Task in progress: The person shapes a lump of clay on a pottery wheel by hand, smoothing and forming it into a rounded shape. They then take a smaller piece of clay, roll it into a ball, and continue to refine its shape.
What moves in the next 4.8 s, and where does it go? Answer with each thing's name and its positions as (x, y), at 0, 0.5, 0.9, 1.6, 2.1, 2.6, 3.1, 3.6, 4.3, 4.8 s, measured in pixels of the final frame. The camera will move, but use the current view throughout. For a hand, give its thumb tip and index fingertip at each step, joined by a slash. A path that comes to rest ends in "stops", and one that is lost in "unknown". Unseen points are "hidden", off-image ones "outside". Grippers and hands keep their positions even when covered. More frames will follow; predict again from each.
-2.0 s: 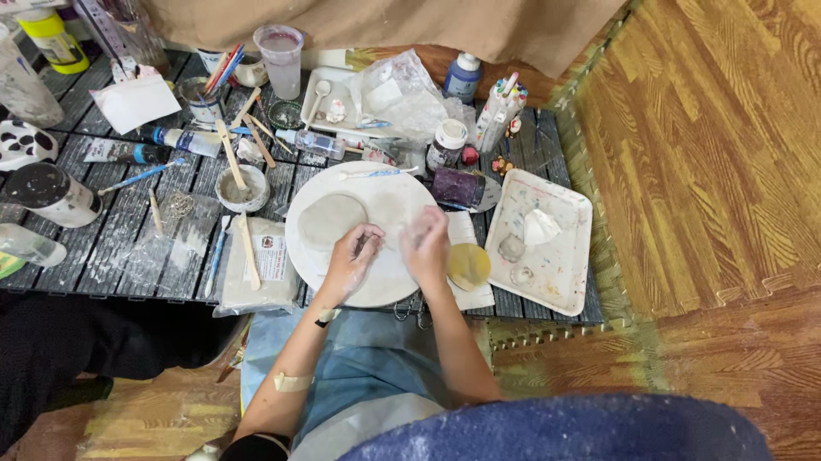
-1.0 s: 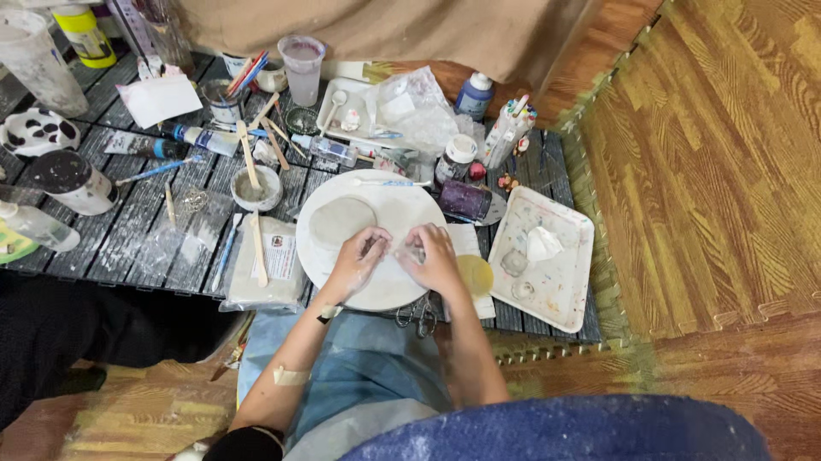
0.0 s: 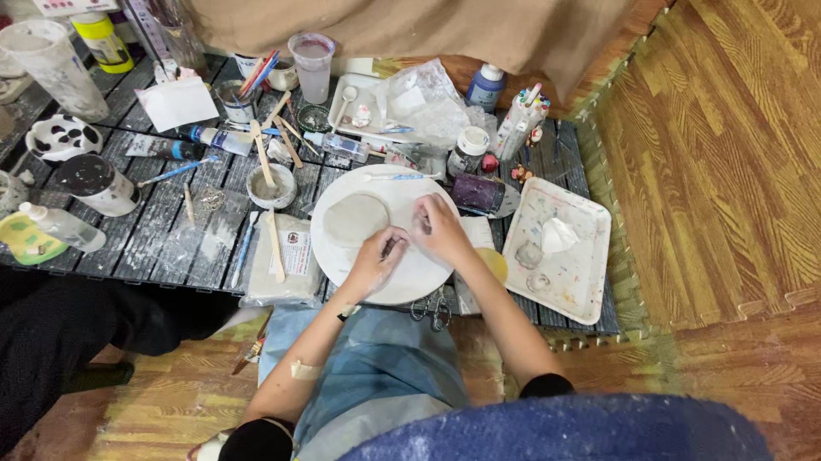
small lump of grey clay: (425, 224) (410, 231) (414, 225) (427, 225) (438, 226) (438, 228) (444, 250) (390, 249) (396, 249) (391, 254)
left hand: (403, 244)/(405, 240) (398, 239)/(400, 232) (399, 240)/(401, 234) (398, 243)/(400, 239) (345, 200)/(330, 169) (391, 237)/(355, 193) (413, 238)/(402, 210) (406, 260)/(393, 238) (383, 240)/(385, 235) (400, 253)/(395, 244)
right hand: (420, 221)/(421, 209) (401, 233)/(413, 223) (402, 215)/(416, 225) (415, 214)/(429, 230) (416, 222)/(430, 225) (427, 216)/(435, 231) (454, 223)/(449, 227) (422, 237)/(421, 230) (392, 240)/(398, 249) (406, 241)/(390, 253)

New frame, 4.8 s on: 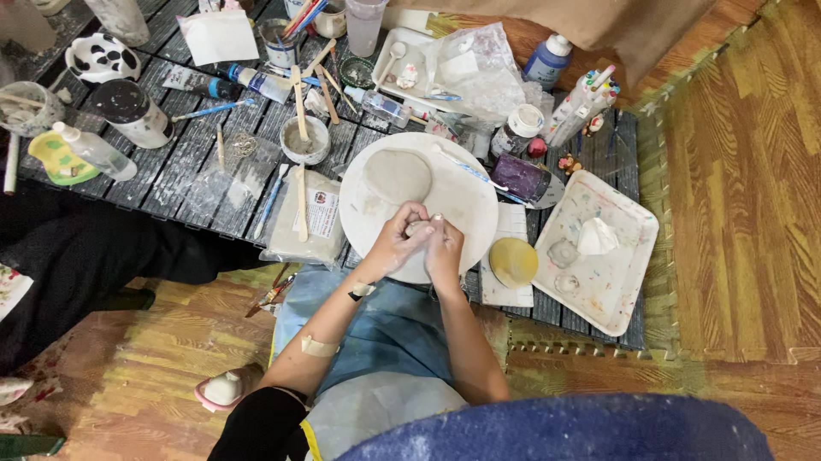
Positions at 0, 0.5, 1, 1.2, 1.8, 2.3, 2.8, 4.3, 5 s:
small lump of grey clay: (421, 229) (420, 228) (466, 224) (464, 226) (448, 235) (447, 237) (443, 242) (402, 240) (421, 244)
plastic-wrapped block of clay: (307, 219) (307, 219) (307, 219) (307, 219) (307, 219) (303, 215) (306, 219) (280, 209) (261, 226)
flat wooden craft stick: (301, 204) (301, 204) (301, 204) (288, 202) (219, 179) (235, 205) stops
left hand: (431, 230)/(426, 219) (421, 220)/(417, 210) (314, 226)/(294, 208) (285, 225)/(272, 204) (211, 195)/(199, 190) (343, 216)/(282, 186) (347, 215)/(280, 178) (314, 224)/(245, 195) (304, 224)/(262, 214)
right hand: (438, 217)/(419, 228) (426, 221)/(424, 220) (452, 222)/(460, 220) (451, 225)/(462, 216) (427, 241)/(448, 228) (426, 233)/(440, 232) (421, 235)/(435, 236) (377, 230)/(385, 219) (258, 196)/(261, 196)

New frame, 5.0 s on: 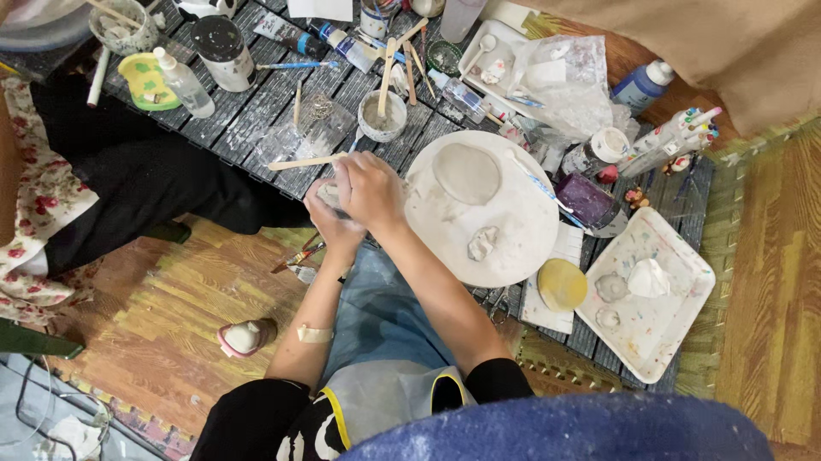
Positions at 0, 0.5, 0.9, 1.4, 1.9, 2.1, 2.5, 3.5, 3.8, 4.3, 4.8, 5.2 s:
small lump of grey clay: (482, 243) (482, 243) (482, 243) (482, 243) (482, 243) (482, 243) (482, 243) (468, 239) (464, 243) (484, 243) stops
plastic-wrapped block of clay: (336, 196) (338, 196) (334, 195) (337, 196) (355, 201) (359, 200) (353, 202) (360, 199) (361, 198) (358, 200) (358, 212) (355, 206)
left hand: (367, 200)/(330, 182) (366, 198)/(321, 180) (361, 199)/(315, 180) (363, 200)/(317, 181) (375, 203)/(330, 184) (377, 206)/(336, 186) (372, 205)/(325, 186) (366, 208)/(318, 191) (367, 209)/(319, 190) (368, 209)/(323, 192) (371, 222)/(331, 205) (370, 215)/(327, 192)
right hand: (339, 165)/(340, 165) (335, 152)/(345, 160) (320, 161)/(333, 164) (327, 164)/(335, 165) (353, 152)/(358, 171) (360, 150)/(364, 171) (398, 140)/(383, 170) (443, 248)/(467, 249) (444, 241)/(468, 254) (413, 221)/(423, 206) (375, 224)/(382, 193) (369, 212)/(378, 188)

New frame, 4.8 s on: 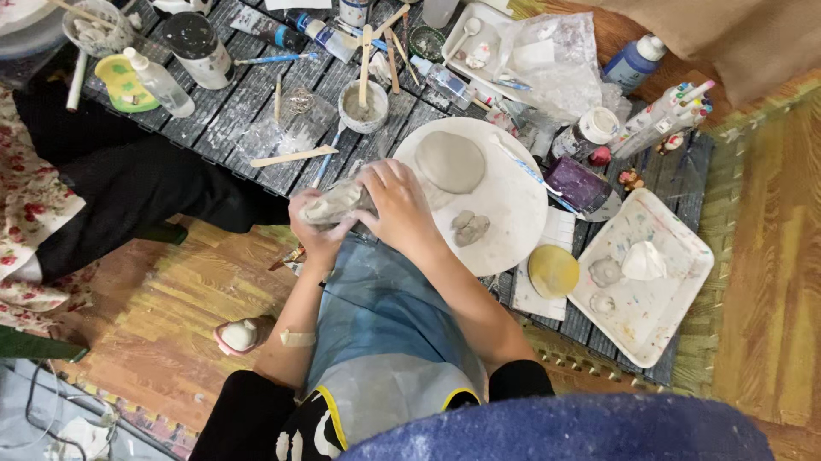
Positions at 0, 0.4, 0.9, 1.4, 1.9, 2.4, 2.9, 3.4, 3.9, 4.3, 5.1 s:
small lump of grey clay: (470, 228) (470, 228) (470, 228) (470, 228) (465, 233) (449, 224) (464, 248) (463, 232) (438, 231) (449, 221) (458, 224)
right hand: (358, 215)/(362, 183) (351, 203)/(359, 178) (352, 200)/(361, 183) (357, 205)/(374, 201) (444, 239)/(466, 217) (433, 216)/(444, 221) (449, 245)/(452, 216) (438, 222)/(457, 230) (416, 221)/(430, 220) (436, 209)/(450, 212) (331, 217)/(336, 192)

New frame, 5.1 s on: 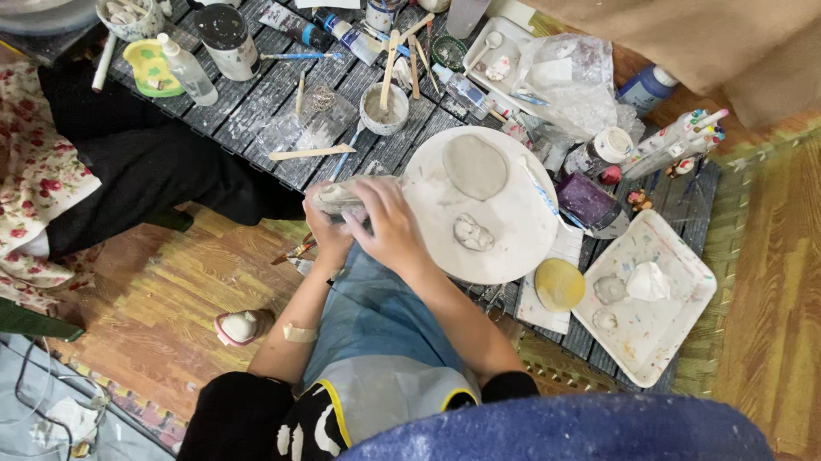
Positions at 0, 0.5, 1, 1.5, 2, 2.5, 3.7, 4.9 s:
plastic-wrapped block of clay: (346, 199) (335, 205) (336, 184) (339, 190) (341, 198) (340, 199) (356, 199) (355, 199)
left hand: (364, 208)/(330, 186) (342, 203)/(328, 194) (343, 203)/(321, 181) (354, 207)/(324, 183) (355, 209)/(322, 185) (356, 206)/(322, 186) (369, 212)/(332, 192) (368, 211)/(331, 192)
right hand: (349, 217)/(357, 192) (321, 200)/(327, 185) (319, 165)/(326, 162) (331, 163)/(336, 171) (340, 169)/(349, 176) (338, 178)/(344, 176) (384, 183)/(383, 205) (453, 222)/(464, 224)

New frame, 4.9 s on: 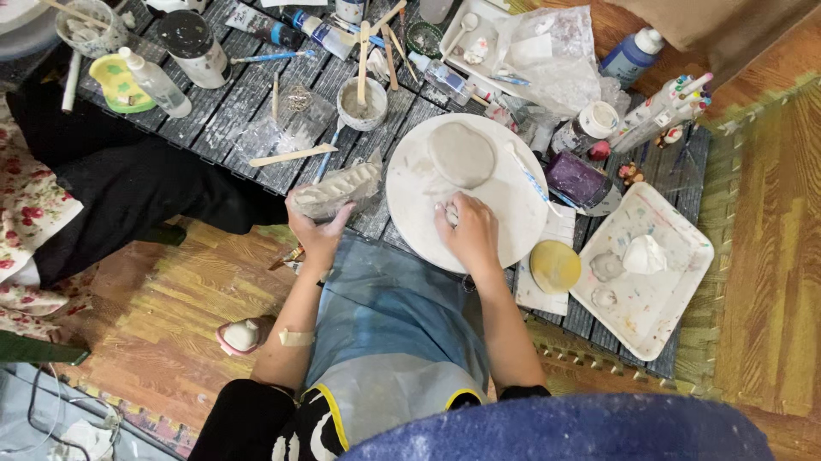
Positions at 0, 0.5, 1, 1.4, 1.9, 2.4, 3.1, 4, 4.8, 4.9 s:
small lump of grey clay: (453, 213) (451, 216) (451, 215) (453, 220) (453, 221) (452, 222) (507, 222) (441, 196) (460, 211) (475, 213)
plastic-wrapped block of clay: (336, 192) (350, 205) (336, 188) (316, 220) (328, 194) (337, 187) stops
left hand: (352, 203)/(311, 187) (353, 221)/(321, 193) (350, 199)/(318, 171) (313, 214)/(298, 208) (345, 165)/(333, 160) (359, 158)/(332, 143) (441, 213)/(442, 176) (422, 181)/(449, 187) (440, 192)/(462, 196) (443, 198)/(461, 200)
right hand: (439, 208)/(450, 209) (435, 210)/(450, 209) (435, 209)/(450, 209) (436, 211)/(447, 211) (435, 214)/(447, 215) (437, 215)/(447, 215) (487, 207)/(495, 208) (444, 210)/(460, 199) (451, 202)/(471, 186) (462, 203)/(481, 192)

